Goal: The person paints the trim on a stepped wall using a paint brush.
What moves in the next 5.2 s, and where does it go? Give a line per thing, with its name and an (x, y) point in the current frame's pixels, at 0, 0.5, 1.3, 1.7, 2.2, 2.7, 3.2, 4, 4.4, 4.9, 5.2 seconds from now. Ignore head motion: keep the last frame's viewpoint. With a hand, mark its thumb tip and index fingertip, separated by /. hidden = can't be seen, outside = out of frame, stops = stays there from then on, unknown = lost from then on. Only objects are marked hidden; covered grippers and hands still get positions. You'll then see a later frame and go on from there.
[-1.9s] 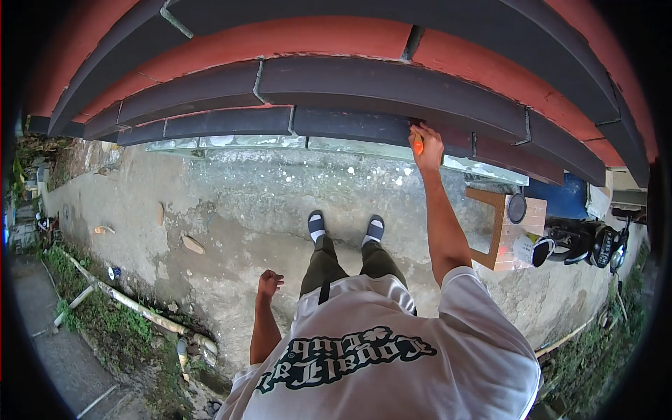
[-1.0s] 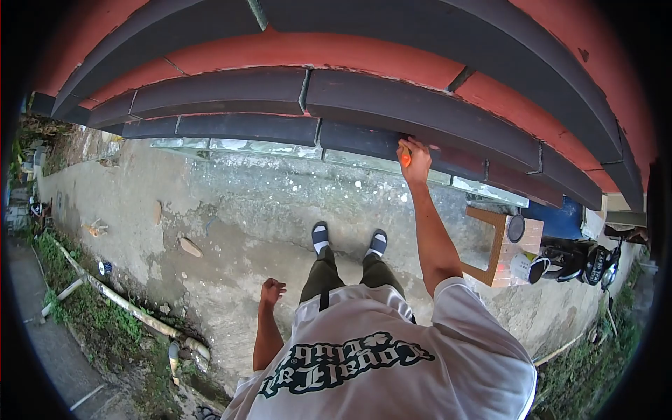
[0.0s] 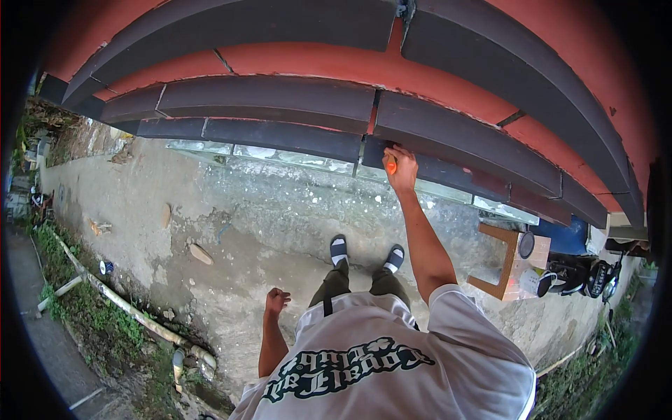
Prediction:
orange-handled paint brush: (391, 161) (372, 156) (378, 162) (373, 160) (404, 169) (428, 173) (457, 178) (503, 193) (516, 197) (522, 196) (497, 186)
left hand: (284, 292)/(284, 293) (276, 292)/(276, 292) (270, 293)/(272, 295) (270, 293)/(272, 295) (284, 294)/(285, 296) (296, 293)/(294, 292) (310, 290)/(310, 292) (343, 289)/(344, 291) (349, 287)/(350, 288) (351, 289)/(350, 291) (354, 283)/(353, 284)
right hand: (388, 156)/(389, 148) (369, 155)/(369, 147) (376, 155)/(378, 147) (373, 154)/(374, 146) (404, 160)/(405, 153) (428, 165)/(429, 159) (457, 171)/(459, 166) (503, 187)/(504, 183) (516, 192)/(517, 188) (522, 192)/(523, 192) (495, 181)/(497, 180)

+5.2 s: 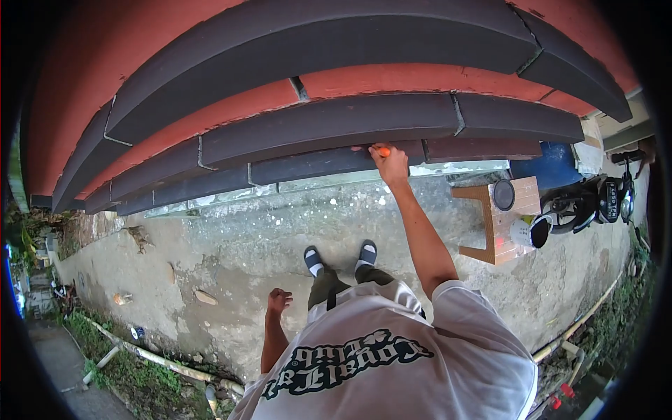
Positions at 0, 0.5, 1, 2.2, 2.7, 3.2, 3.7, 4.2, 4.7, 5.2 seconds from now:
orange-handled paint brush: (381, 151) (415, 149) (438, 143) (351, 151) (365, 147) (346, 150) (313, 157) (369, 152) (418, 144) (323, 153)
left hand: (285, 291)/(286, 293) (287, 299)/(289, 300) (282, 294)/(282, 294) (275, 306)/(277, 307) (260, 303)/(262, 305) (256, 302)/(257, 304) (248, 301)/(250, 303) (253, 300)/(253, 302) (263, 291)/(262, 292) (266, 296)/(266, 296)
right hand: (373, 148)/(379, 145) (409, 149)/(417, 149) (429, 140)/(437, 147) (349, 140)/(356, 137) (364, 145)/(370, 141) (341, 148)/(351, 146) (302, 158)/(308, 154) (365, 153)/(371, 148) (408, 144)/(415, 145) (318, 153)/(326, 152)

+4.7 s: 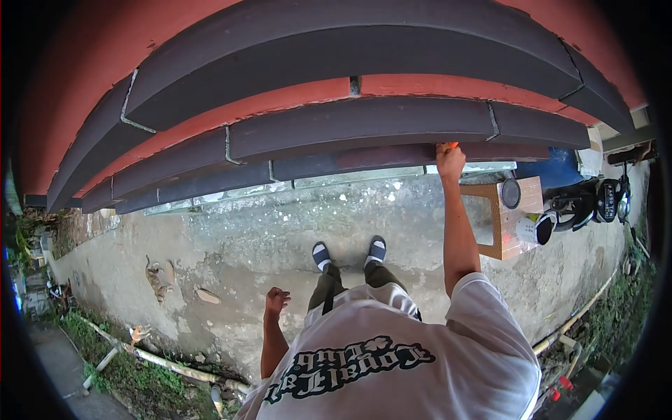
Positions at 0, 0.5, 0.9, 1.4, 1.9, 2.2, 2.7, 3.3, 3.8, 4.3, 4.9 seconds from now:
orange-handled paint brush: (448, 146) (357, 151) (431, 146) (308, 157) (333, 151) (272, 164) (296, 158) (327, 157) (331, 167) (288, 174) (357, 157)
left hand: (284, 292)/(283, 293) (287, 297)/(287, 297) (276, 299)/(279, 302) (262, 301)/(265, 303) (256, 305)/(258, 305) (253, 305)/(256, 307) (251, 303)/(253, 304) (253, 305)/(256, 307) (251, 300)/(254, 302) (253, 299)/(256, 302) (265, 298)/(267, 301)
right hand: (439, 145)/(444, 146) (352, 150)/(359, 149) (420, 142)/(425, 147) (302, 152)/(311, 146) (337, 154)/(340, 149) (267, 161)/(277, 155) (294, 159)/(301, 155) (322, 159)/(327, 156) (317, 164)/(323, 160) (279, 174)/(283, 168) (359, 161)/(361, 152)

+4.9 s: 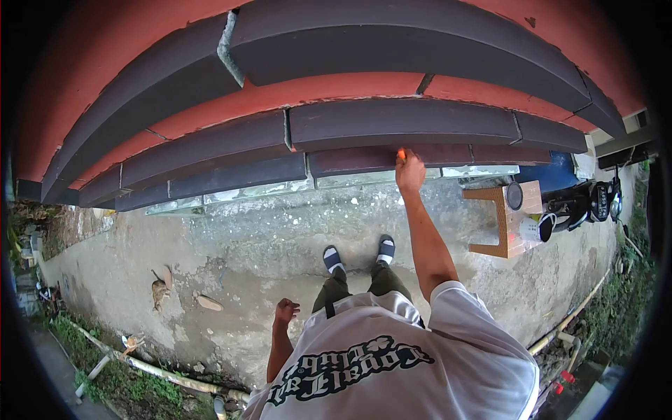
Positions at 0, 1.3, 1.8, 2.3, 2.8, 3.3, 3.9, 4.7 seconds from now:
orange-handled paint brush: (401, 154) (423, 146) (478, 148) (447, 149) (453, 147) (455, 147) (357, 150) (317, 152)
left hand: (292, 301)/(294, 303) (337, 287)/(339, 287) (345, 289)/(348, 290) (342, 286)/(344, 288) (337, 283)/(339, 285) (326, 296)/(328, 297) (296, 296)/(299, 297) (274, 306)/(278, 308)
right hand: (402, 158)/(405, 150) (413, 144)/(418, 145) (478, 146)/(481, 143) (439, 149)/(440, 147) (451, 146)/(455, 144) (450, 141)/(456, 138) (355, 146)/(362, 141) (320, 147)/(327, 141)

